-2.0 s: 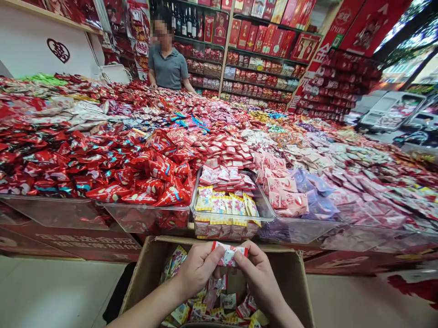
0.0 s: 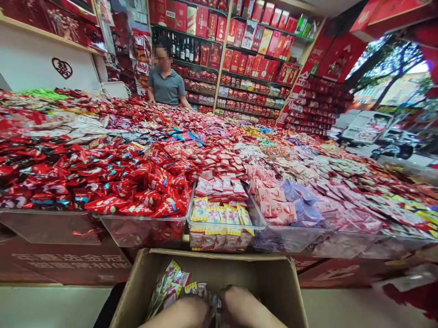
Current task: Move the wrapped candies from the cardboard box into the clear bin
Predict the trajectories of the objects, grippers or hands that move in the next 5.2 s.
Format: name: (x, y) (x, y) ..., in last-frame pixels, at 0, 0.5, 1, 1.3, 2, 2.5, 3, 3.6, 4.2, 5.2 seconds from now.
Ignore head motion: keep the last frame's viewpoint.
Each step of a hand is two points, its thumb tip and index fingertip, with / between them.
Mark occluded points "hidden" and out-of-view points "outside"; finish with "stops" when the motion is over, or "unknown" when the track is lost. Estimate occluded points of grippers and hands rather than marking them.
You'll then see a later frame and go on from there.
yellow-edged candy packet: hidden hidden hidden (226, 286) (226, 290) (226, 289) (223, 295) (226, 290) (228, 285) hidden
right hand: (229, 318)/(224, 314) outside (232, 304)/(226, 304) (232, 286)/(233, 286) (229, 279)/(227, 285) (232, 278)/(234, 287) (229, 291)/(225, 289) (238, 282)/(233, 280) (234, 279)/(232, 282) (236, 292)/(230, 280)

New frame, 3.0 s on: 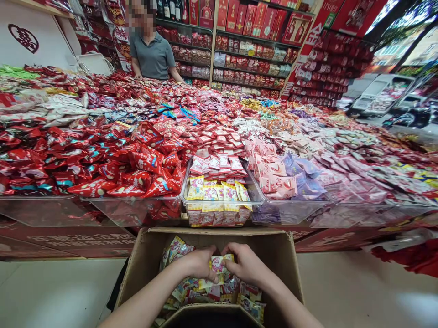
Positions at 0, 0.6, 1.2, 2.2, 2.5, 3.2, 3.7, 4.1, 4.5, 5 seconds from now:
yellow-edged candy packet: (221, 264) (223, 260) (225, 256) hidden hidden (233, 255) (222, 181) (218, 192) stops
left hand: (216, 284)/(218, 252) (202, 266)/(211, 252) (227, 263)/(225, 255) (210, 259)/(210, 253) (204, 256)/(203, 249) (219, 269)/(216, 258) (207, 283)/(209, 262) (206, 281)/(208, 264) (207, 284)/(208, 266) (205, 285)/(208, 268)
right hand: (226, 261)/(222, 259) (235, 252)/(231, 251) (230, 251)/(228, 253) (234, 260)/(227, 251) (233, 278)/(230, 273) (240, 259)/(237, 263) (229, 186)/(234, 186) (225, 194)/(232, 198) (223, 196)/(220, 189) (227, 200)/(217, 190)

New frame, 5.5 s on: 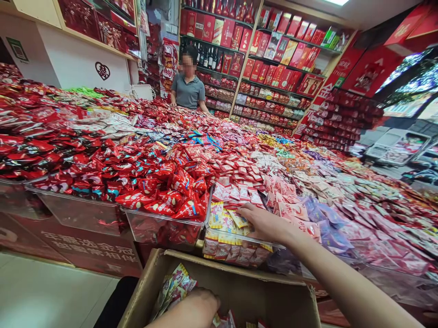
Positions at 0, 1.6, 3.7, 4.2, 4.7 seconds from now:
left hand: outside/(216, 312) (214, 325)/(219, 320) (215, 310)/(215, 295) (217, 324)/(221, 299) (246, 318)/(240, 305)
right hand: (247, 234)/(235, 216) (236, 232)/(235, 222) outside outside (246, 308)/(248, 310)

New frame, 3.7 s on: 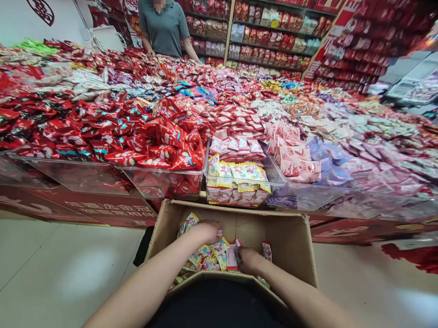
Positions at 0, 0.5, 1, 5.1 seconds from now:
left hand: (220, 239)/(220, 230) (222, 246)/(225, 232) (244, 239)/(239, 232) (224, 232)/(225, 227)
right hand: (244, 267)/(238, 254) (243, 253)/(238, 253) (244, 233)/(246, 234) unknown

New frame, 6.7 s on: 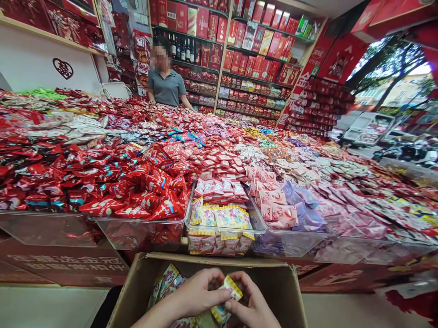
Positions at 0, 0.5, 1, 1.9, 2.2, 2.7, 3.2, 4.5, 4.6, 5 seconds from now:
yellow-edged candy packet: (227, 297) (231, 301) (230, 302) (224, 296) (221, 296) (238, 288) (234, 280) (244, 221) (246, 214) (242, 214)
left hand: (230, 293)/(226, 292) (234, 295)/(228, 286) (230, 310)/(226, 290) (227, 305)/(223, 291) (223, 306)/(223, 292) (235, 284)/(230, 274) (233, 278)/(228, 269) (223, 264)/(222, 267) (222, 266)/(222, 268) (222, 269)/(223, 271)
right hand: (228, 302)/(227, 282) (233, 288)/(234, 287) (233, 296)/(232, 285) (228, 291)/(229, 294) (225, 293)/(228, 298) (247, 287)/(244, 292) (243, 280)/(243, 289) (253, 225)/(250, 218) (249, 219)/(247, 213) (242, 220)/(242, 226)

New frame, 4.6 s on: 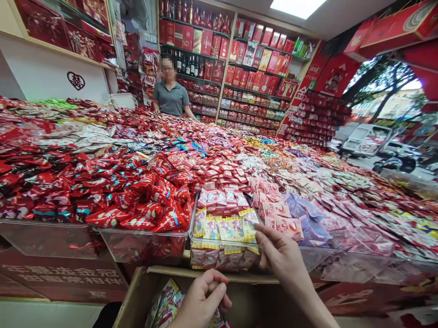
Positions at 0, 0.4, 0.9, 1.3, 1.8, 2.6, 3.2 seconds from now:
left hand: (227, 281)/(226, 284) (227, 285)/(227, 287) (228, 290)/(228, 291) (228, 294)/(229, 294) (229, 298)/(233, 297) (225, 313)/(229, 297) (236, 318)/(245, 298)
right hand: (255, 232)/(252, 225) (247, 232)/(247, 238) (245, 231)/(249, 230) (247, 241)/(247, 243) outside unknown

